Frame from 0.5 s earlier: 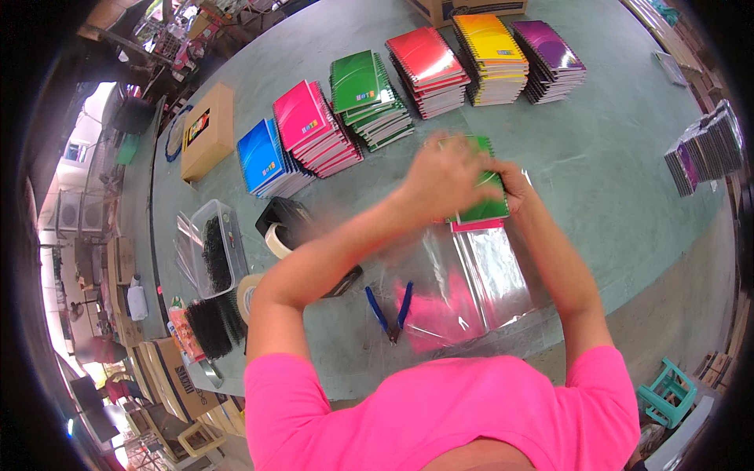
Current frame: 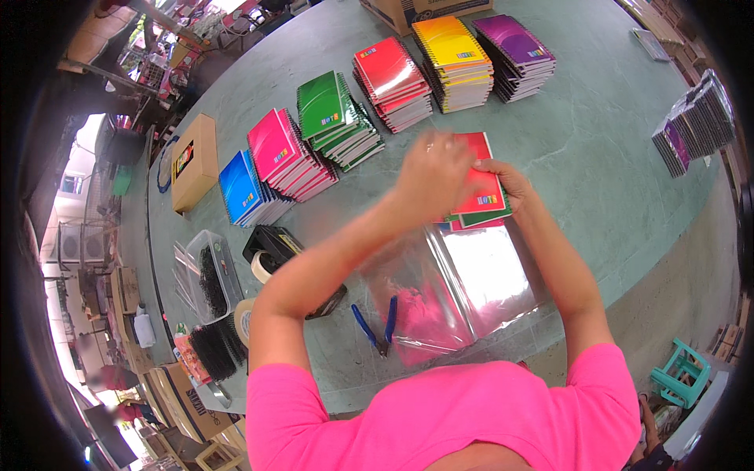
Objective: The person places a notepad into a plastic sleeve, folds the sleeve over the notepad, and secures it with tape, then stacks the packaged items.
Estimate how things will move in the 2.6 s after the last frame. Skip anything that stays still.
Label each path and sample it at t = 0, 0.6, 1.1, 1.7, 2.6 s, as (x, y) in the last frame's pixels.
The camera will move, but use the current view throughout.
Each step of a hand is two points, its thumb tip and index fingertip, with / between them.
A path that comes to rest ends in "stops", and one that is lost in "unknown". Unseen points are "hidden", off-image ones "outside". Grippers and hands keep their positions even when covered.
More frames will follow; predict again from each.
green spiral notepad: (485, 217) (528, 227) (535, 242) (543, 240) hidden
red spiral notepad: (478, 179) (518, 221) (515, 237) (535, 200) (506, 327)
yellow spiral notepad: (449, 42) (505, 184) (521, 202) (552, 185) (512, 292)
purple spiral notepad: (512, 40) (512, 40) (512, 40) (512, 40) (540, 287)
notepad bundle with pink cover: (475, 225) (512, 237) (496, 250) (527, 236) (501, 320)
left hand: (475, 172)/(463, 148) (510, 179)/(496, 144) (526, 140)/(537, 115) (518, 137)/(538, 133) (484, 308)/(517, 293)
right hand: (472, 158)/(455, 163) (520, 160)/(494, 166) (540, 162)/(505, 172) (564, 153)/(532, 157) (517, 249)/(488, 255)

